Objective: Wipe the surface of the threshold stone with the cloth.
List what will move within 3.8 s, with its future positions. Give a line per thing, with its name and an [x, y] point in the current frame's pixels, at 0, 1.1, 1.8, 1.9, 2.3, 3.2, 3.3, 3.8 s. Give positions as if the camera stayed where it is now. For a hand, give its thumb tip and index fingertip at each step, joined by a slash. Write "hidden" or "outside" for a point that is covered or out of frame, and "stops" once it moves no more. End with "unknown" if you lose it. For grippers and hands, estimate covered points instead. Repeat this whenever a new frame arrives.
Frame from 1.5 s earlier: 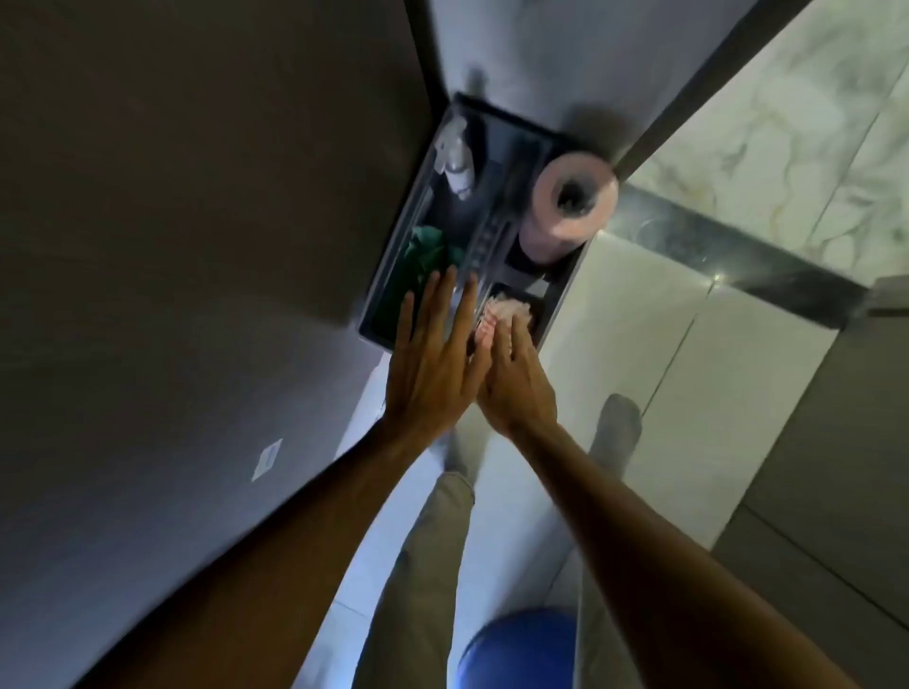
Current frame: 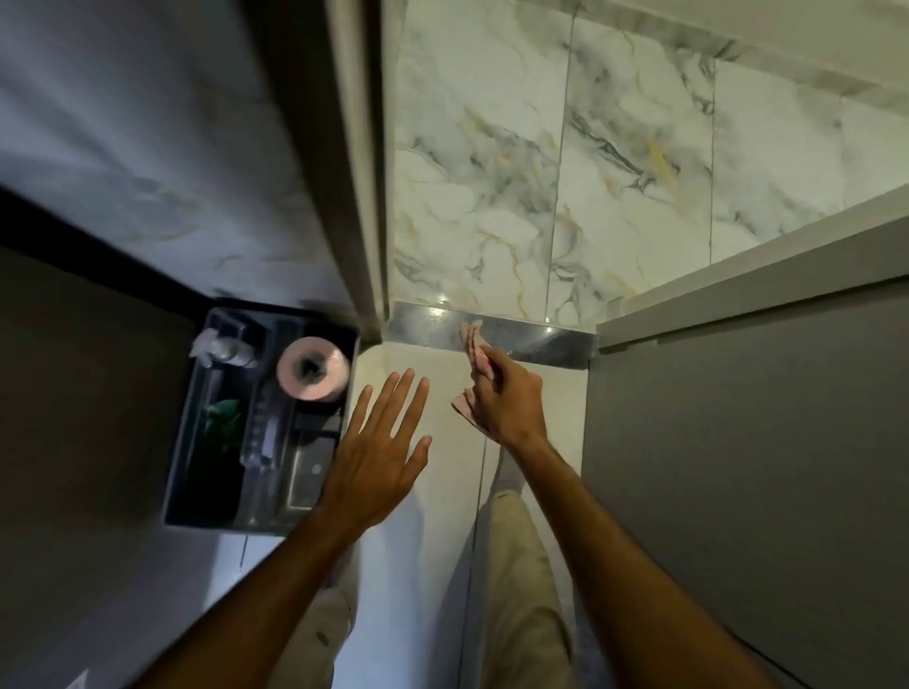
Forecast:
pink cloth: [477, 367] [441, 319] [415, 321] [425, 339] [400, 324] [416, 316] [428, 337] [426, 341]
left hand: [431, 430]/[419, 382] [426, 381]/[414, 360] [427, 381]/[408, 361] [425, 381]/[404, 362] stops
right hand: [480, 367]/[481, 347] [447, 319]/[450, 304] [419, 334]/[420, 313] [427, 349]/[424, 330] [402, 339]/[396, 322] [419, 329]/[421, 306] [432, 348]/[431, 325] [429, 353]/[427, 330]

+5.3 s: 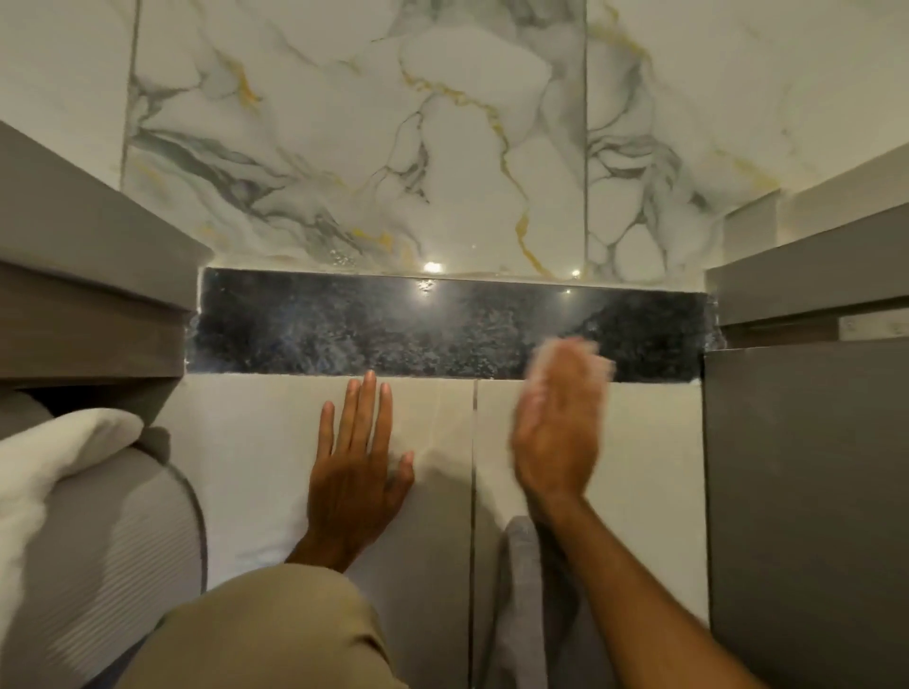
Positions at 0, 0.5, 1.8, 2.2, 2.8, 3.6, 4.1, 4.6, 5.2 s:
pink cloth: [565, 369] [606, 341] [499, 357] [333, 307] [294, 280] [581, 284] [256, 267] [236, 278] [253, 346]
left hand: [405, 446]/[376, 386] [439, 445]/[421, 384] [423, 440]/[406, 379] [352, 448]/[320, 398] [312, 466]/[272, 423] [368, 449]/[332, 400] [322, 458]/[279, 422] [297, 474]/[247, 442] [304, 480]/[256, 448]
right hand: [541, 385]/[576, 343] [591, 342]/[623, 300] [470, 391]/[489, 337] [333, 343]/[334, 286] [285, 295]/[297, 254] [586, 276]/[592, 281] [268, 304]/[261, 252] [222, 346]/[206, 285] [270, 409]/[239, 356]

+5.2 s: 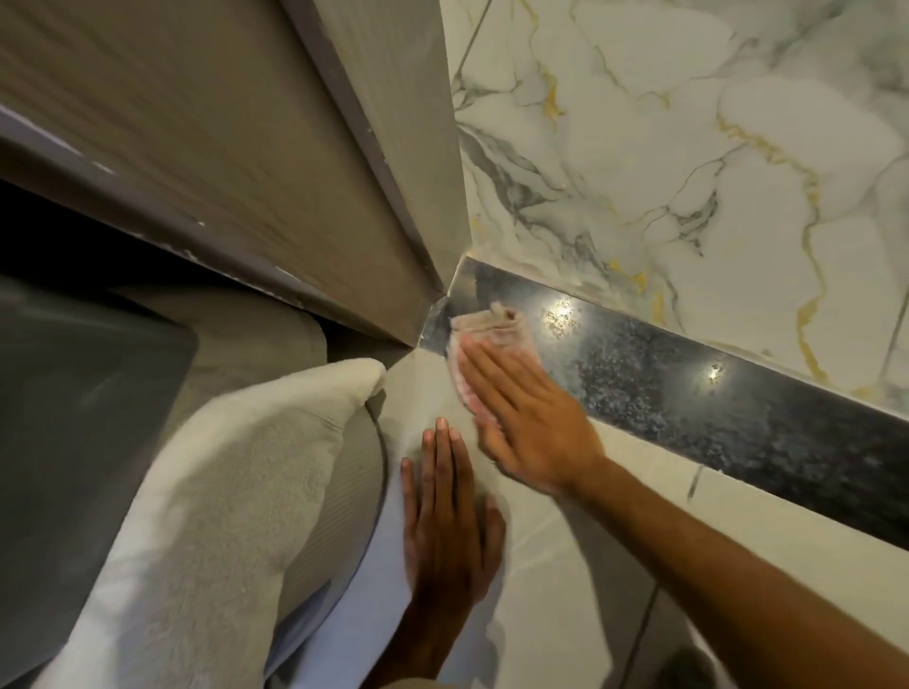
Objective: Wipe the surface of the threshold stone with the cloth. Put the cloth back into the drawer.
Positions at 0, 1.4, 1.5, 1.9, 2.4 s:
pink cloth: [489, 345] hidden hidden hidden outside

